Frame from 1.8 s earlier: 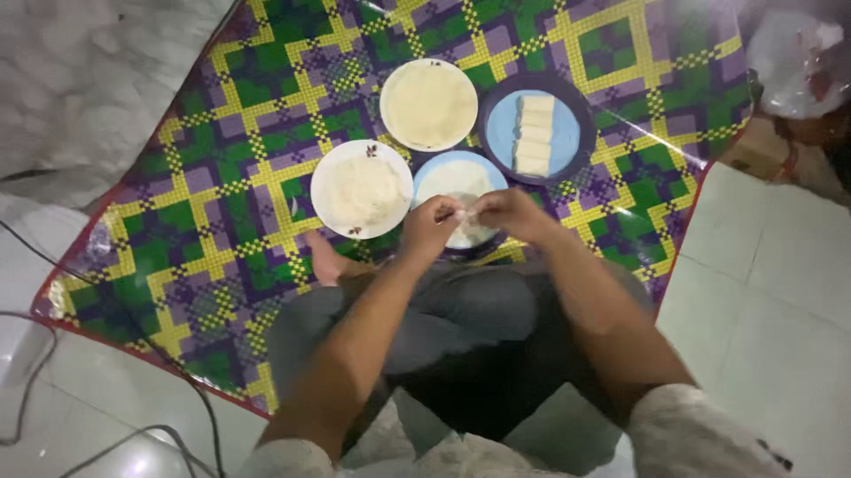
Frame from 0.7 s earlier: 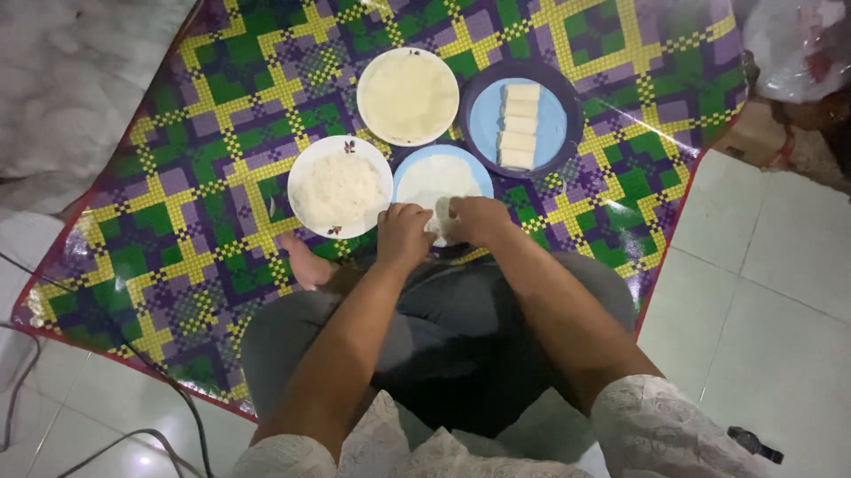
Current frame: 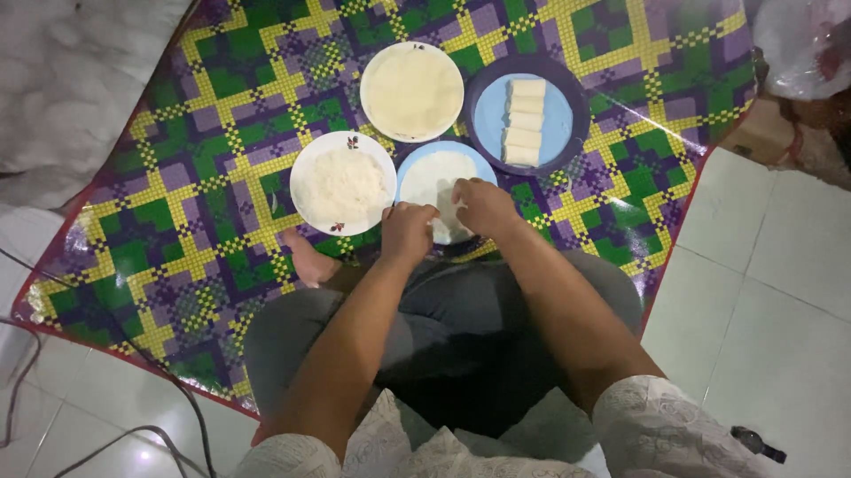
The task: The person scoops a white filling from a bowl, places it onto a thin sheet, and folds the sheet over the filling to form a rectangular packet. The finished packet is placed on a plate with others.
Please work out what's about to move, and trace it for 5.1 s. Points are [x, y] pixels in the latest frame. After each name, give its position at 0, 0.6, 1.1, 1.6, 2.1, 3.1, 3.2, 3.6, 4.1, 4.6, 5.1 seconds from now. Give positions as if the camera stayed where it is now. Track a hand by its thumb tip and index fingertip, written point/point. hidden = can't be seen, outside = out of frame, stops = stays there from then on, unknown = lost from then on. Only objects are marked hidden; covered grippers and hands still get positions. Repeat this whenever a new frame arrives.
clump of white shredded filling: hidden hidden hidden [322, 203] [316, 172] [319, 170] [317, 169] [319, 171] [326, 177] stops
left hand: [429, 225]/[436, 216] [425, 221]/[429, 209] [298, 209]/[305, 201] [309, 201]/[305, 199] [306, 174]/[308, 165] [308, 169]/[308, 165] [304, 169]/[305, 165] [299, 167]/[302, 165] [325, 190]/[325, 164] [336, 194]/[338, 169] [328, 183]/[330, 176]
right hand: [463, 208]/[460, 198] [444, 208]/[442, 203] [361, 211]/[361, 207] [335, 201]/[333, 197] [325, 171]/[326, 166] [327, 176]/[330, 171] [327, 176]/[330, 174] [334, 177]/[341, 176] [337, 177]/[338, 176] [335, 174]/[337, 173] [330, 173]/[331, 172]

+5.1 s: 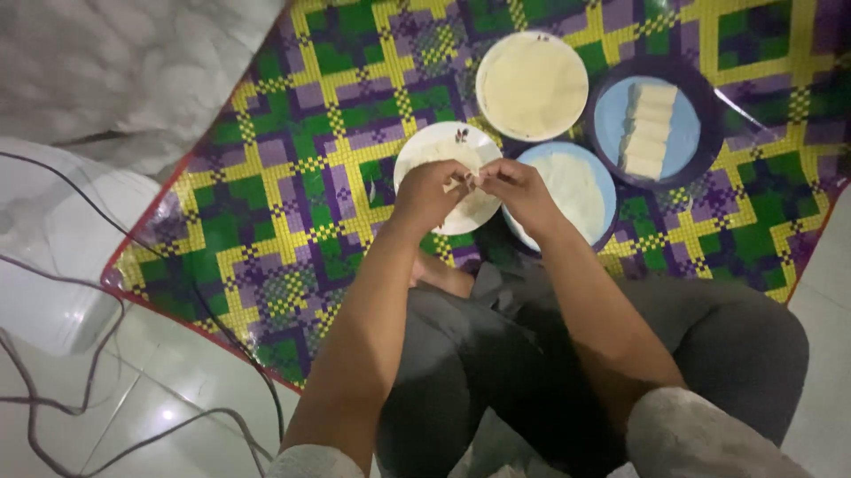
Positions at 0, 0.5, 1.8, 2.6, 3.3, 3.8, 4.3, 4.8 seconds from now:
clump of white shredded filling: [472, 181] [603, 204] [566, 238] [566, 234] [571, 229] [567, 229] [572, 236] [570, 237]
left hand: [472, 190]/[472, 182] [604, 210]/[593, 205] [543, 238]/[548, 231] [556, 232]/[548, 221] [556, 231]/[547, 225] [558, 227]/[539, 220] [564, 237]/[553, 229] [551, 236]/[551, 228]
right hand: [476, 179]/[475, 178] [608, 207]/[607, 202] [597, 238]/[583, 226] [591, 230]/[579, 229] [584, 240]/[567, 231] [586, 236]/[567, 228] [593, 243]/[574, 237] [585, 222]/[583, 224]

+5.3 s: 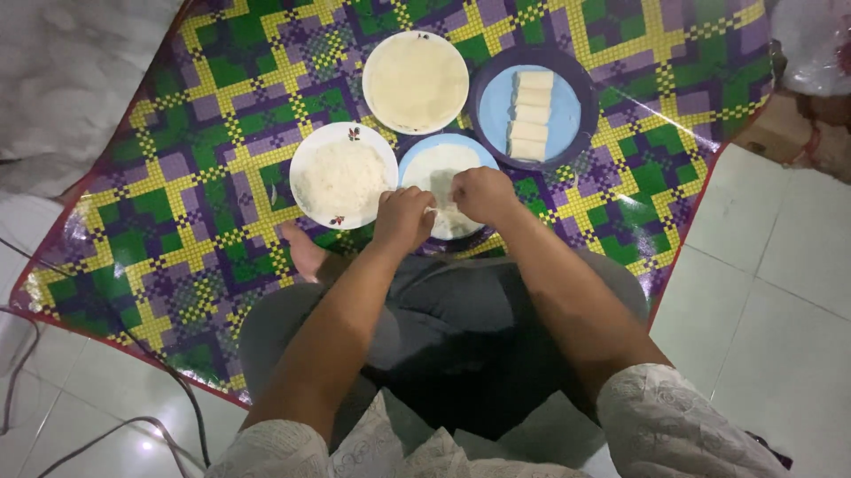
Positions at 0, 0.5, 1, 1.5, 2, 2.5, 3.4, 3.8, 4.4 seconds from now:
right hand: [456, 196]/[463, 197] [448, 202]/[455, 209] [447, 209]/[458, 212] [450, 184]/[454, 183] [449, 173]/[457, 183] [448, 184]/[451, 184] [449, 178]/[455, 182] [457, 194]/[461, 196] [452, 203]/[468, 208]

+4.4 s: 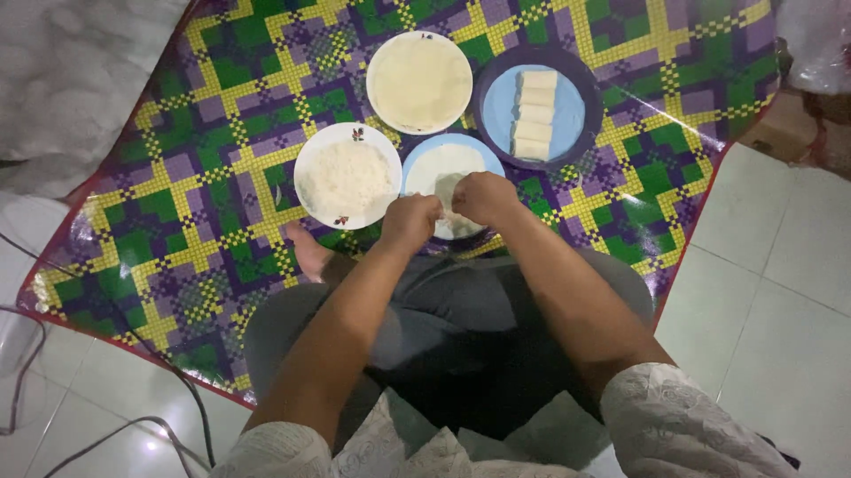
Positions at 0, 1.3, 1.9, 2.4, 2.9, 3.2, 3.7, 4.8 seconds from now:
right hand: [455, 201]/[472, 206] [458, 195]/[449, 193] [458, 197]/[451, 192] [459, 185]/[455, 189] [460, 181]/[455, 179] [456, 193]/[456, 188] [459, 203]/[461, 202] [457, 195]/[467, 199]

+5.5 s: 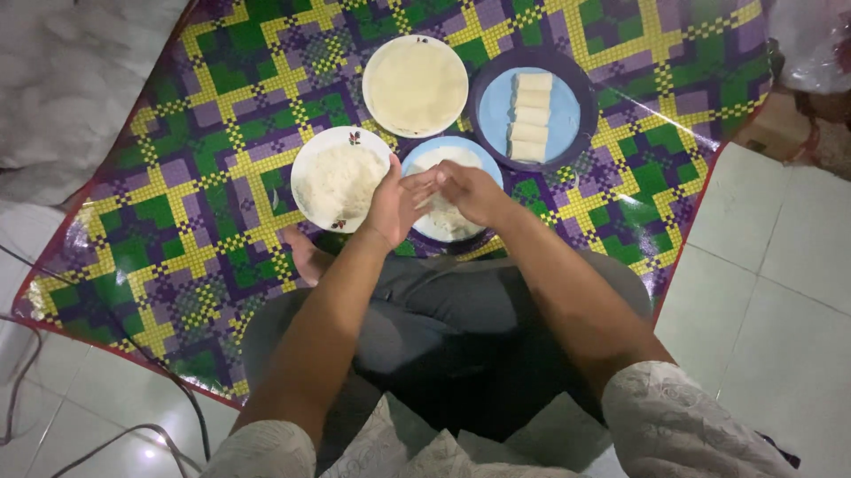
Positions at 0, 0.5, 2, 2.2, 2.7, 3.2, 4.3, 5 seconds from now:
left hand: [386, 155]/[440, 169] [413, 165]/[462, 162] [396, 166]/[451, 152] [396, 157]/[425, 147] [394, 155]/[431, 155] [400, 162]/[422, 151] [414, 159]/[423, 160] [438, 195]/[433, 182]
right hand: [433, 177]/[436, 184] [457, 155]/[446, 184] [447, 153]/[443, 145] [441, 161]/[446, 156] [436, 165]/[433, 193] [449, 179]/[422, 186] [451, 154]/[446, 175] [472, 163]/[480, 149]

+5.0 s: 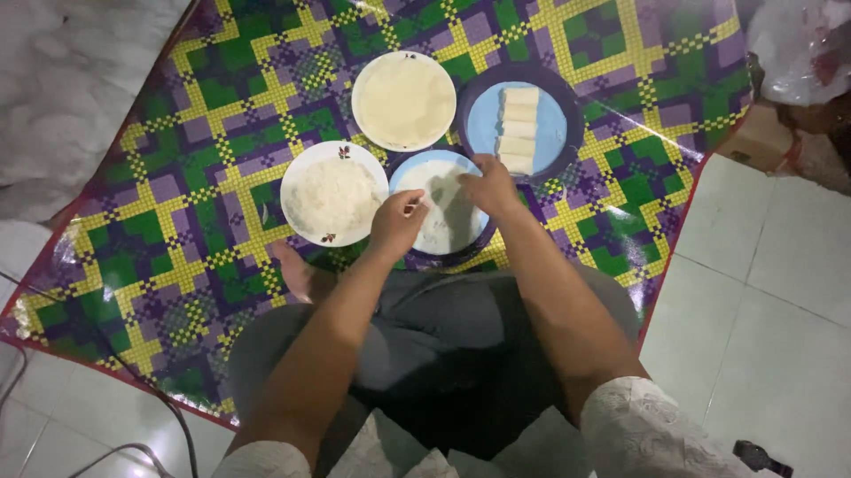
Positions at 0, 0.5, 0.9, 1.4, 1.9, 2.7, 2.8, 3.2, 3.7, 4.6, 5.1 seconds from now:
left hand: [430, 209]/[425, 196] [441, 246]/[438, 210] [433, 240]/[437, 224] [439, 212]/[434, 202] [440, 209]/[436, 217] [435, 211]/[431, 220] [433, 211]/[433, 221] [434, 209]/[432, 219] [431, 208]/[434, 209] [423, 216]/[423, 216] [420, 211]/[422, 210]
right hand: [464, 177]/[471, 163] [447, 181]/[470, 159] [444, 189]/[462, 169] [443, 182]/[444, 169] [429, 188]/[426, 173] [433, 169]/[428, 163] [434, 166]/[428, 160] [436, 163]/[429, 157] [439, 166]/[434, 157] [433, 177]/[425, 167] [440, 196]/[441, 148]

